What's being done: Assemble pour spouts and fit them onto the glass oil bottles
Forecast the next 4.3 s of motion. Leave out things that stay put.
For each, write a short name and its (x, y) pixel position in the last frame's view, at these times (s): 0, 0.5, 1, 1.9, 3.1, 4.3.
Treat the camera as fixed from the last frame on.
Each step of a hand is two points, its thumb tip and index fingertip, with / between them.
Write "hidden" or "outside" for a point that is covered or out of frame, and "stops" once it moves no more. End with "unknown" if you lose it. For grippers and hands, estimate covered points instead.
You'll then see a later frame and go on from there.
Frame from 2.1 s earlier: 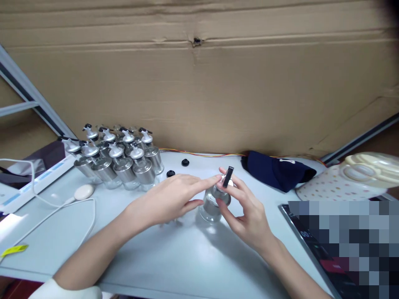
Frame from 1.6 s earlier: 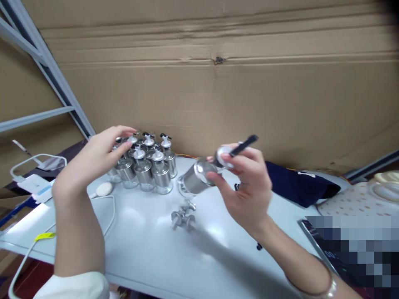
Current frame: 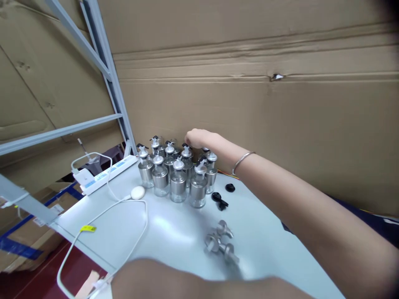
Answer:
open glass bottle with steel sleeve: (194, 153) (188, 138) (165, 148) (179, 176) (177, 183) (177, 183)
glass oil bottle with spout: (178, 182) (178, 182) (178, 182) (171, 158) (189, 148) (189, 148)
open glass bottle with steel sleeve: hidden hidden hidden hidden (169, 129) (162, 173)
open glass bottle with steel sleeve: hidden hidden hidden hidden (152, 140) (146, 168)
right hand: (186, 147)/(187, 144) (189, 129)/(190, 127) (168, 109)/(178, 111) (181, 168)/(180, 164) (170, 111)/(169, 108) (153, 163)/(153, 159)

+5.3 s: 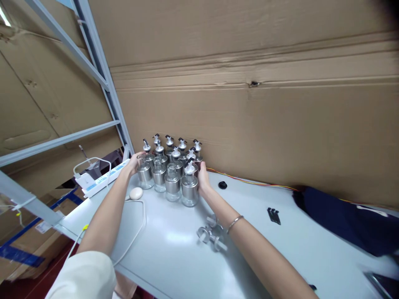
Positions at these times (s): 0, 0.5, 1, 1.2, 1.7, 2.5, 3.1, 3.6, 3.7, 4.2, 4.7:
glass oil bottle with spout: hidden hidden (188, 186) (188, 186) (179, 181) (176, 179) stops
open glass bottle with steel sleeve: (173, 184) (173, 184) (173, 184) (173, 184) (170, 199) (188, 186) stops
silver pour spout: hidden hidden hidden hidden hidden hidden (220, 240) (221, 242) (222, 240) (247, 237) (268, 234)
left hand: (146, 148)/(149, 150) (144, 151)/(148, 153) (133, 144)/(140, 145) (137, 138)/(131, 130) (173, 186)/(176, 178) (185, 189)/(191, 176) outside outside outside outside (265, 237)/(264, 225)

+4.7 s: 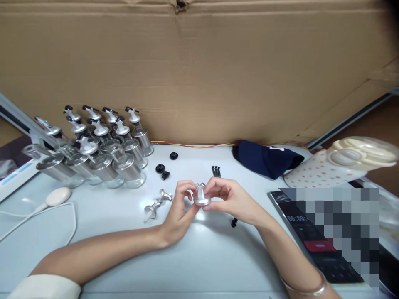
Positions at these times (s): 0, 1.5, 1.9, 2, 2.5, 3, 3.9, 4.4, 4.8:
silver pour spout: (201, 197) (204, 199) (205, 199) (207, 201) (208, 203) (209, 203) (214, 207) (213, 208) (210, 203)
small black spout plug: (234, 221) (236, 219) (225, 191) (219, 183) (214, 188) (213, 191) (220, 199) (220, 199) (215, 194)
left hand: (199, 200)/(197, 190) (211, 217)/(211, 200) (209, 214)/(213, 202) (209, 215)/(214, 203) (209, 218)/(213, 205) (210, 218)/(214, 207) (213, 228)/(221, 217) (213, 229)/(222, 218) (212, 222)/(217, 207)
right hand: (200, 211)/(206, 199) (239, 226)/(233, 219) (225, 197)/(226, 195) (220, 185)/(219, 184) (214, 192)/(219, 188) (214, 194)/(217, 191) (221, 198)/(208, 202) (222, 200)/(210, 202) (214, 191)/(202, 194)

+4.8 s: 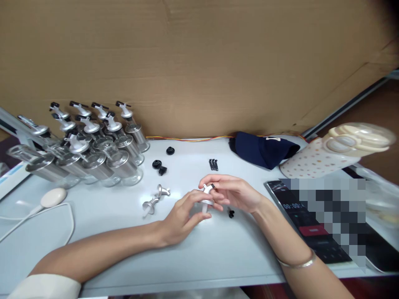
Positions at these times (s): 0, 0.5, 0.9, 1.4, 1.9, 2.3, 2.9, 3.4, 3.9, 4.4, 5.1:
silver pour spout: (207, 196) (205, 193) (205, 192) (212, 183) (217, 176) (210, 172) (217, 167) (211, 168) (206, 170) (211, 180) (211, 182)
black rubber stopper: (162, 171) (162, 171) (162, 171) (162, 171) (162, 171) (162, 170) (190, 170) (195, 173) (199, 169) (203, 181) (204, 182)
left hand: (210, 214)/(215, 200) (207, 210)/(213, 196) (210, 211)/(214, 200) (207, 209)/(199, 188) (170, 157)/(180, 158) (157, 168)/(160, 171) (190, 175)/(188, 173) (193, 178)/(195, 174) (196, 172)/(200, 167) (202, 183)/(207, 181) (205, 185)/(209, 186)
right hand: (211, 184)/(199, 188) (206, 191)/(205, 189) (202, 189)/(210, 191) (210, 175)/(212, 178) (216, 169)/(216, 171) (212, 168)/(213, 169) (219, 163)/(219, 163) (214, 164)/(211, 165) (208, 172)/(207, 172) (212, 182)/(213, 182) (212, 182)/(214, 184)

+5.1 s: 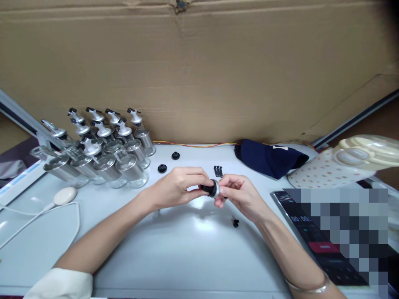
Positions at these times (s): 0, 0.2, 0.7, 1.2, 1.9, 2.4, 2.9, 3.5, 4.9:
silver pour spout: (216, 189) (214, 182) (211, 181) (212, 179) (209, 186) (207, 186) (207, 183) (208, 182) (215, 181)
left hand: (210, 191)/(214, 192) (208, 186)/(210, 183) (211, 190)/(208, 179) (210, 185)/(210, 179) (214, 195)/(203, 186) (212, 195)/(201, 186) (208, 186)/(204, 183) (210, 189)/(207, 183) (218, 197)/(209, 186)
right hand: (217, 189)/(218, 191) (213, 181)/(209, 183) (208, 183)/(204, 178) (214, 183)/(210, 177) (205, 193)/(211, 187) (203, 194)/(214, 188) (211, 185)/(208, 181) (207, 191)/(207, 181) (225, 176)/(224, 179)

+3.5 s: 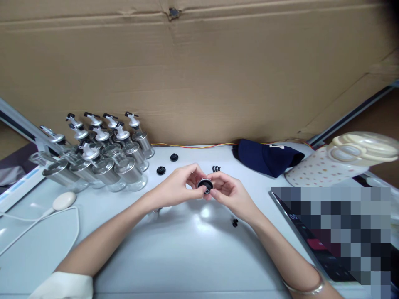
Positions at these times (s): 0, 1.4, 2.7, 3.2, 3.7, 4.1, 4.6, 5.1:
black rubber stopper: (206, 187) (213, 192) (205, 190) (202, 192) (206, 198) (205, 197) (202, 193) (201, 196)
black spout lever: (219, 169) (219, 169) (224, 181) (221, 173) (209, 174) (207, 176) (206, 176) (204, 180)
left hand: (208, 190)/(205, 184) (216, 197)/(207, 186) (206, 195)/(214, 187) (212, 195)/(204, 181) (218, 205)/(203, 171) (218, 202)/(203, 178) (212, 196)/(203, 173) (208, 201)/(198, 182)
right hand: (204, 192)/(205, 182) (222, 176)/(221, 179) (229, 187)/(227, 187) (225, 178)/(225, 179) (214, 178)/(216, 179) (211, 181)/(214, 183) (208, 183)/(206, 178) (202, 194)/(205, 189)

